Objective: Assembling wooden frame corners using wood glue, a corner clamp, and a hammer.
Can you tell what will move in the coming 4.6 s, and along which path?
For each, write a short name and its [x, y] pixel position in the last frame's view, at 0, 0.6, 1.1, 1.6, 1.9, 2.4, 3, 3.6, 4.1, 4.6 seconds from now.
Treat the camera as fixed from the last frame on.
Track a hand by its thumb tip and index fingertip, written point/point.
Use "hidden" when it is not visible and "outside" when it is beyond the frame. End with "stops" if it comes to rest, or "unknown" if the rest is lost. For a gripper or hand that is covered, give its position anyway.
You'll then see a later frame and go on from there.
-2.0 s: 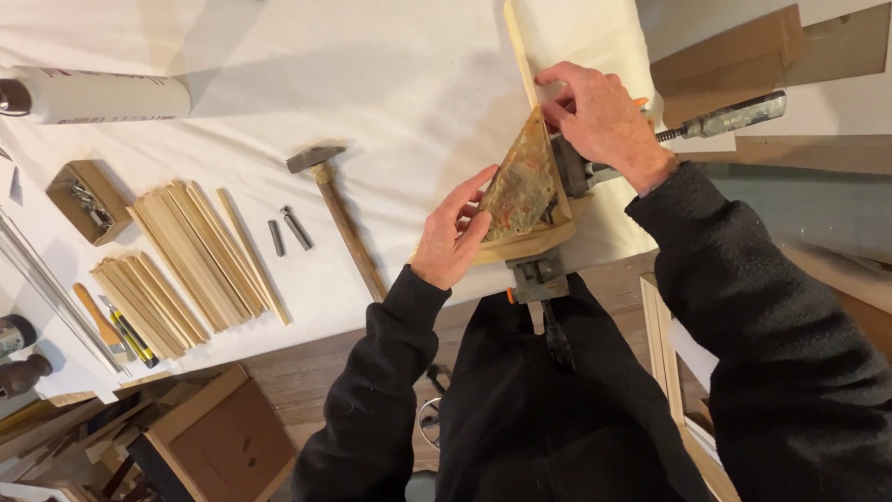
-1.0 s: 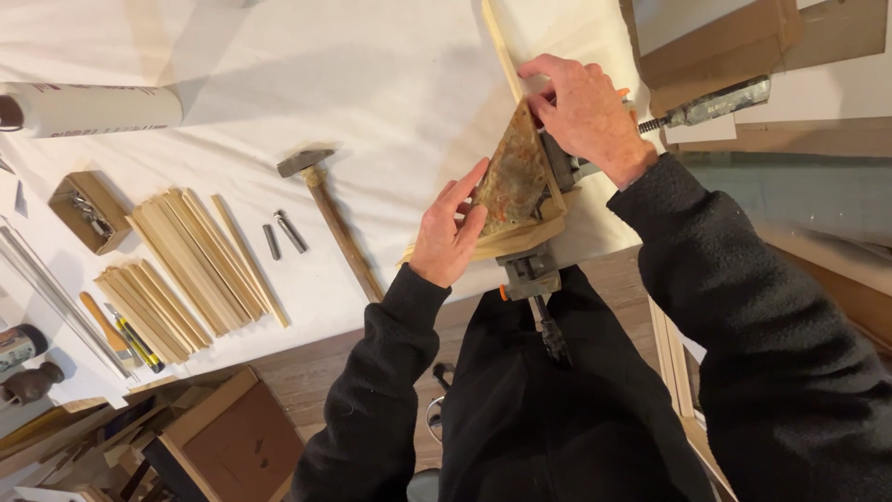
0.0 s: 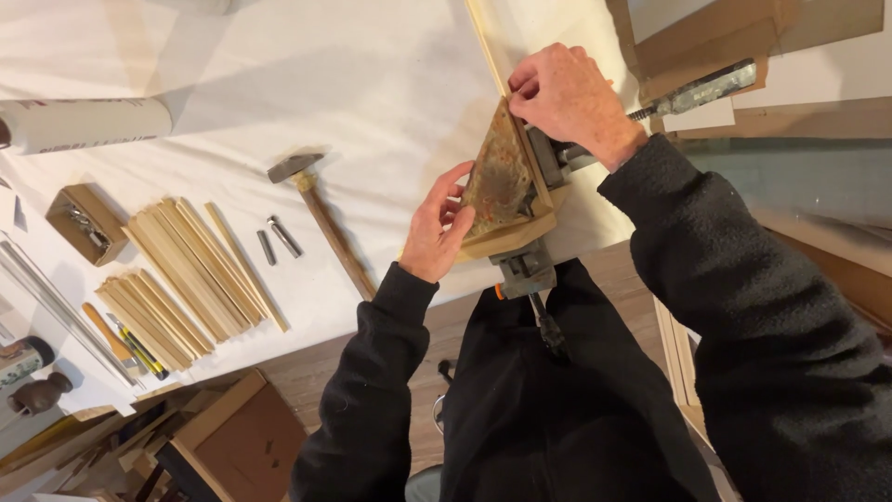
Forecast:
thin wooden strip: [502, 86] [500, 91] [470, 102] stops
thin wooden strip: hidden hidden [443, 241] [447, 240] [447, 240] [447, 240] [461, 236] [471, 232] [452, 226] [455, 225]
left hand: [472, 211]/[470, 165] [470, 219]/[460, 172] [409, 276]/[409, 259] [431, 280]/[431, 269] [466, 271]/[461, 229] [472, 259]/[486, 225] [446, 248]/[452, 220] [420, 245]/[437, 234] [459, 258]/[472, 237] [469, 254]/[485, 236]
right hand: [516, 101]/[518, 89] [524, 103]/[522, 89] [550, 254]/[548, 229] [528, 263]/[518, 243] [532, 261]/[516, 243] [527, 263]/[518, 247] [500, 246]/[486, 213] [503, 242]/[487, 212] [501, 246]/[495, 192] [510, 249]/[502, 205]

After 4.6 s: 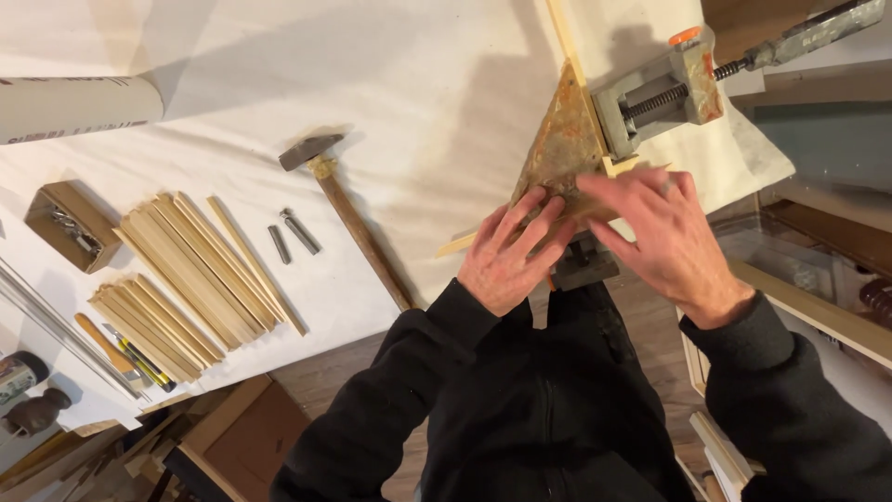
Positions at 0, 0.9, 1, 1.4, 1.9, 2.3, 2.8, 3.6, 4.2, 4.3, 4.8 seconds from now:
thick mitred wooden block: [574, 215] [584, 212] [580, 212] [583, 212] [577, 208] [583, 209] [583, 210] [581, 215] [557, 230] stops
paint-stained clamp screw handle: hidden [610, 338] [607, 339] [614, 338] [615, 338] [609, 338] [606, 341] [604, 341] [587, 338] stops
left hand: [547, 240]/[570, 218] [563, 242]/[562, 221] [562, 243]/[561, 221] [563, 241]/[560, 220] [561, 238]/[559, 219] [562, 238]/[560, 218] [563, 240]/[563, 220] [563, 241]/[565, 221] [578, 247]/[578, 215] [586, 247]/[590, 204] [598, 245]/[606, 189]
right hand: [596, 233]/[592, 181] [621, 324]/[596, 324] [620, 325]/[597, 324] [617, 340]/[610, 321] [604, 346]/[622, 320] [623, 325]/[588, 334] [617, 327]/[589, 329] [616, 332]/[594, 321] [701, 199]/[696, 185] [661, 110]/[664, 82] [595, 75]/[582, 67]

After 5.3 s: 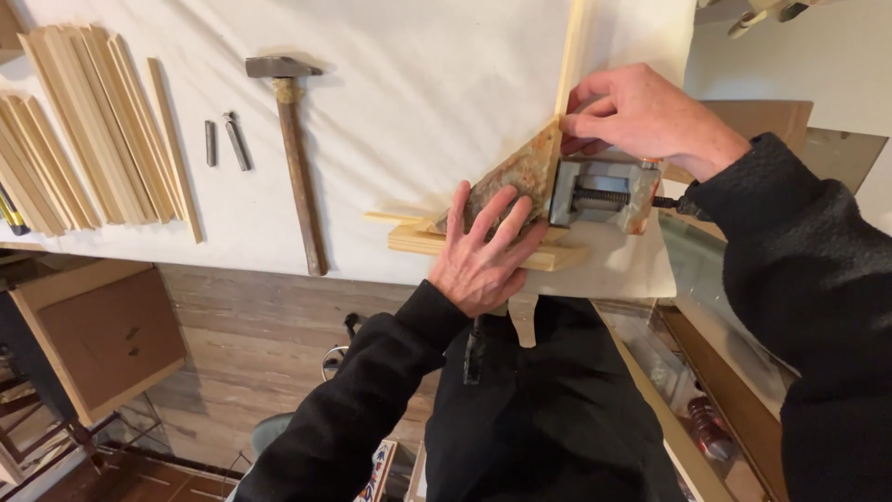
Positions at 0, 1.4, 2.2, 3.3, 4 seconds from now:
thin wooden strip: [563, 100] [539, 109] stops
right hand: [568, 125]/[560, 115] [733, 214]/[730, 190] [765, 191]/[757, 206] [713, 217]/[719, 183] [713, 213]/[720, 182]

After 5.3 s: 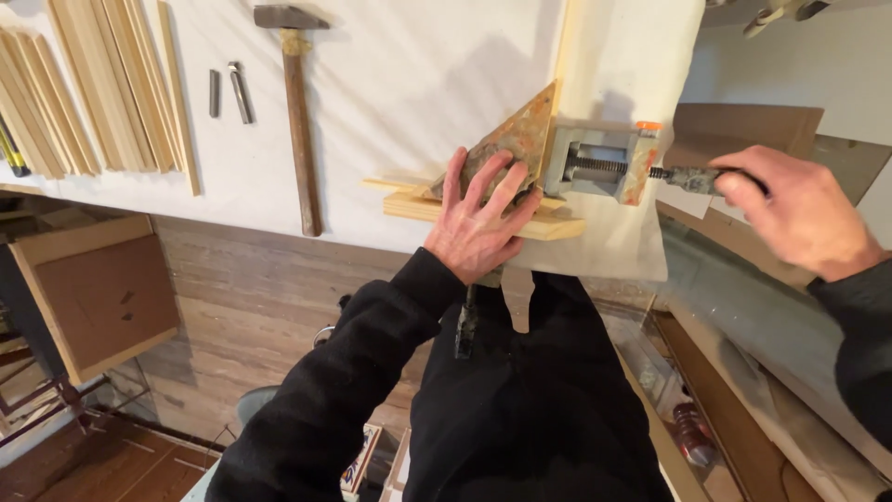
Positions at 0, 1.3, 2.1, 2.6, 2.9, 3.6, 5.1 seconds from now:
paint-stained clamp screw handle: [719, 183] [708, 177] [698, 174] [735, 159] stops
left hand: [517, 236]/[536, 193] [514, 237]/[531, 193] [518, 234]/[526, 189] [510, 232]/[518, 180] [497, 238]/[533, 177] [493, 225]/[524, 150] [524, 226]/[531, 146]
right hand: [721, 176]/[719, 179] [688, 183]/[709, 174] [678, 171]/[701, 164] [672, 210]/[705, 171] [516, 324]/[508, 313] [465, 304]/[456, 322] [610, 252]/[627, 235]

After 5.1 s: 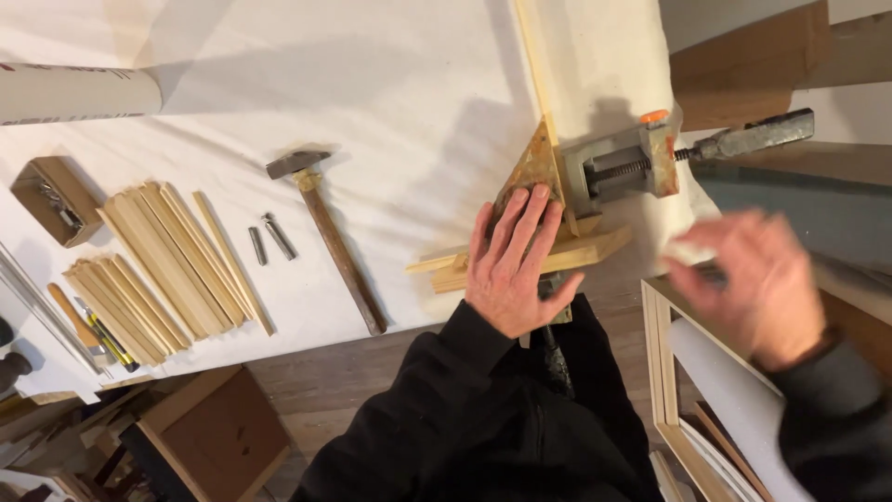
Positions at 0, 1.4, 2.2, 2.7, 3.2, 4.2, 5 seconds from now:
thin wooden strip: [505, 247] [498, 251] [501, 255] [496, 254] [493, 253] [483, 256] hidden
thick mitred wooden block: [534, 261] [530, 260] [514, 267] [508, 269] [504, 268] [498, 269] [513, 268]
left hand: [576, 268]/[554, 202] [434, 267]/[455, 244] [440, 268]/[467, 246] [443, 264]/[467, 244] [446, 262]/[469, 242] [450, 261]/[471, 240] [518, 276]/[552, 247]
right hand: [668, 261]/[677, 241] [500, 296]/[606, 254] [521, 291]/[573, 257] [520, 290]/[562, 260] [516, 294]/[557, 262] [513, 296]/[558, 252] [521, 296]/[572, 250]

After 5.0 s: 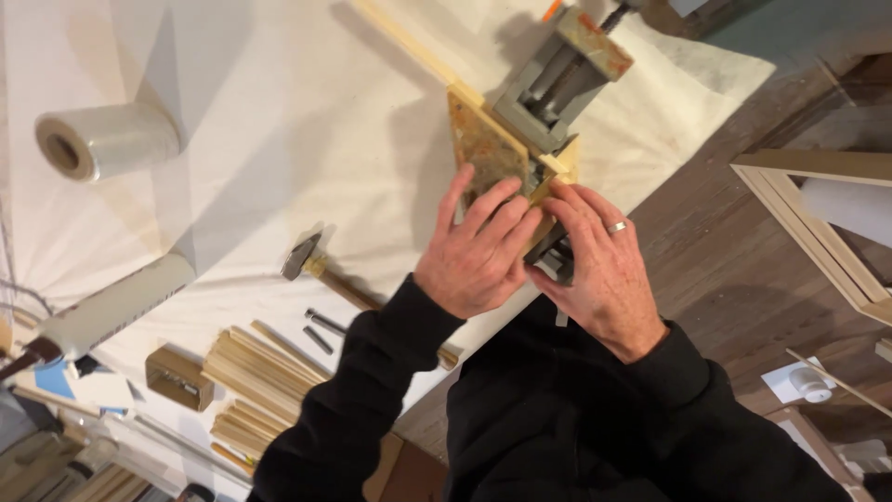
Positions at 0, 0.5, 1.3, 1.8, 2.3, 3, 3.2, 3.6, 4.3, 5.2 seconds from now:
thick mitred wooden block: [516, 244] [513, 247] [507, 250] [508, 247] [534, 237] [534, 231] [537, 231] [523, 248] [533, 236] [518, 239]
left hand: [514, 250]/[527, 207] [519, 259]/[523, 202] [523, 255]/[520, 198] [521, 255]/[530, 187] [528, 257]/[542, 191] [530, 253]/[544, 189] [531, 253]/[545, 187] [529, 263]/[541, 195] [438, 291]/[442, 272] [441, 289]/[444, 269]
right hand: [532, 268]/[548, 199] [555, 258]/[559, 185] [560, 169]/[568, 157] [593, 196]/[608, 170] [608, 213]/[628, 165] [585, 170]/[590, 152] [604, 166]/[607, 153] [542, 250]/[561, 205] [541, 246]/[564, 193] [530, 243]/[554, 191]

